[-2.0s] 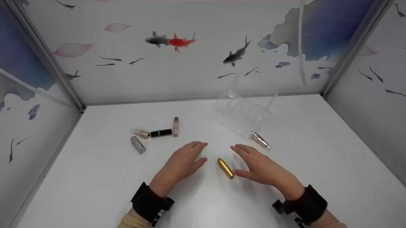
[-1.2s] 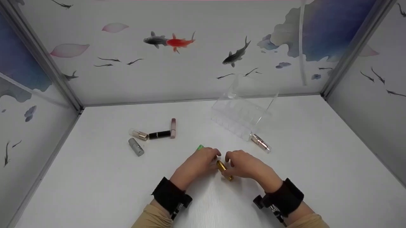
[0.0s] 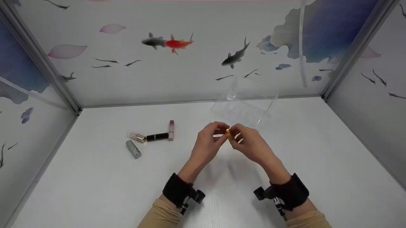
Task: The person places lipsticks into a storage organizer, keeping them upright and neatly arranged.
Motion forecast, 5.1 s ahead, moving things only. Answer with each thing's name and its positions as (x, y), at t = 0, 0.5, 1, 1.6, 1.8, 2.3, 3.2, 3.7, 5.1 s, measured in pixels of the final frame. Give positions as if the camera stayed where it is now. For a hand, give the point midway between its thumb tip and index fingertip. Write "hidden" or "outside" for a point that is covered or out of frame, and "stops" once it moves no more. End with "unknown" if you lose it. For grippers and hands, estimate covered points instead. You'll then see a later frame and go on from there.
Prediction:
gold bullet-shaped lipstick: (230, 135) (241, 121) (248, 118) (250, 123) (249, 125) (248, 130) (248, 134) stops
left hand: (232, 132) (244, 119) (251, 117) (251, 121) (251, 123) (249, 128) (249, 132) (250, 133) (258, 151)
right hand: (232, 138) (241, 122) (250, 117) (251, 118) (251, 120) (249, 124) (250, 129) (251, 128) (260, 146)

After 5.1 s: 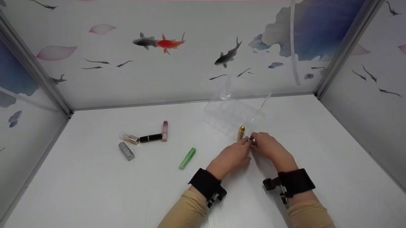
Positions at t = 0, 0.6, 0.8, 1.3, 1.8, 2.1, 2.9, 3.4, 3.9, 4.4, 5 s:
rose-gold lipstick with clear case: (252, 142) (252, 145) (251, 144) (248, 126) (244, 118) (241, 117) (240, 118) (239, 121) (236, 124) (236, 126) (236, 128)
left hand: (252, 149) (250, 146) (251, 142) (249, 122) (245, 116) (244, 116) (241, 116) (239, 120) (237, 123) (235, 125) (235, 128)
right hand: (254, 145) (253, 148) (253, 147) (250, 129) (244, 119) (242, 116) (242, 115) (242, 116) (239, 119) (239, 121) (238, 123)

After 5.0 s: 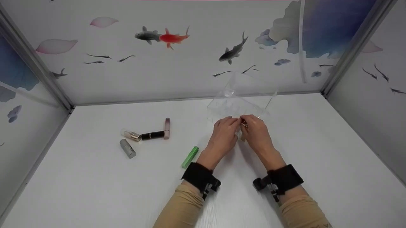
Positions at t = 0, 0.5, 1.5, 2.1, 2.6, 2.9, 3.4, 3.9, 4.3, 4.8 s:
green lip balm tube: (190, 157) (190, 157) (190, 157) (190, 157) (191, 155) (191, 155) (193, 157) (194, 154) (198, 144) (203, 129)
left hand: (240, 126) (240, 128) (228, 129) (197, 139) (191, 163) (189, 163) (189, 159) (193, 154) (199, 141) (202, 125)
right hand: (243, 122) (243, 122) (234, 124) (210, 146) (198, 154) (197, 154) (198, 156) (201, 152) (203, 146) (207, 134)

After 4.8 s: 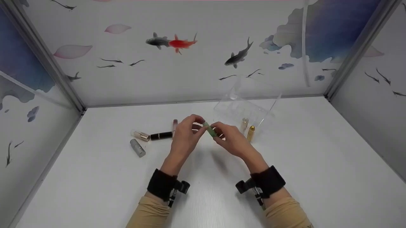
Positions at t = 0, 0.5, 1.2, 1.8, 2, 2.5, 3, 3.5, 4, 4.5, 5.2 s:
green lip balm tube: (210, 130) (216, 122) (237, 112) (239, 115) (240, 116) (240, 120) (239, 123) stops
left hand: (210, 125) (216, 120) (236, 111) (241, 116) (239, 118) (238, 122) (238, 124) (238, 126) (238, 128) (239, 129) (229, 128)
right hand: (214, 134) (218, 125) (237, 110) (243, 109) (243, 109) (242, 114) (242, 116) (241, 118) stops

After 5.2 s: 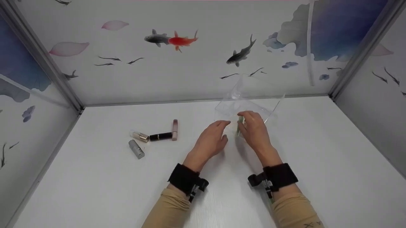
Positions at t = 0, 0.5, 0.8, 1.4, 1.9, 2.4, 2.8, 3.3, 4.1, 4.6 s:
slim pink lipstick: (175, 130) (175, 130) (175, 130) (175, 130) (178, 131) (183, 137) (187, 141) (195, 135) (205, 123) (207, 121)
left hand: (230, 129) (201, 132) (181, 132) (179, 136) (179, 136) (186, 138) (191, 142) (199, 133) (206, 119) (207, 113)
right hand: (241, 119) (224, 125) (206, 136) (188, 136) (184, 135) (192, 137) (195, 140) (198, 137) (206, 125) (210, 123)

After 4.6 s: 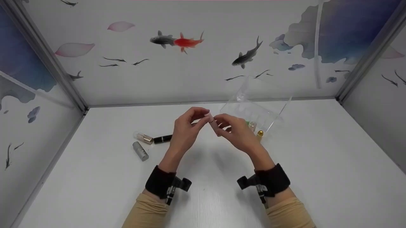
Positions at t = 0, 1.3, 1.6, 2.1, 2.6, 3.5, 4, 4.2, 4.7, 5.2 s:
slim pink lipstick: (214, 125) (228, 116) (234, 114) (241, 113) (241, 115) (239, 121) (238, 125) stops
left hand: (213, 116) (231, 116) (238, 112) (243, 114) (244, 118) (243, 122) (243, 124) (243, 125) (243, 125) (239, 127)
right hand: (216, 126) (232, 110) (238, 107) (245, 108) (245, 110) (242, 115) stops

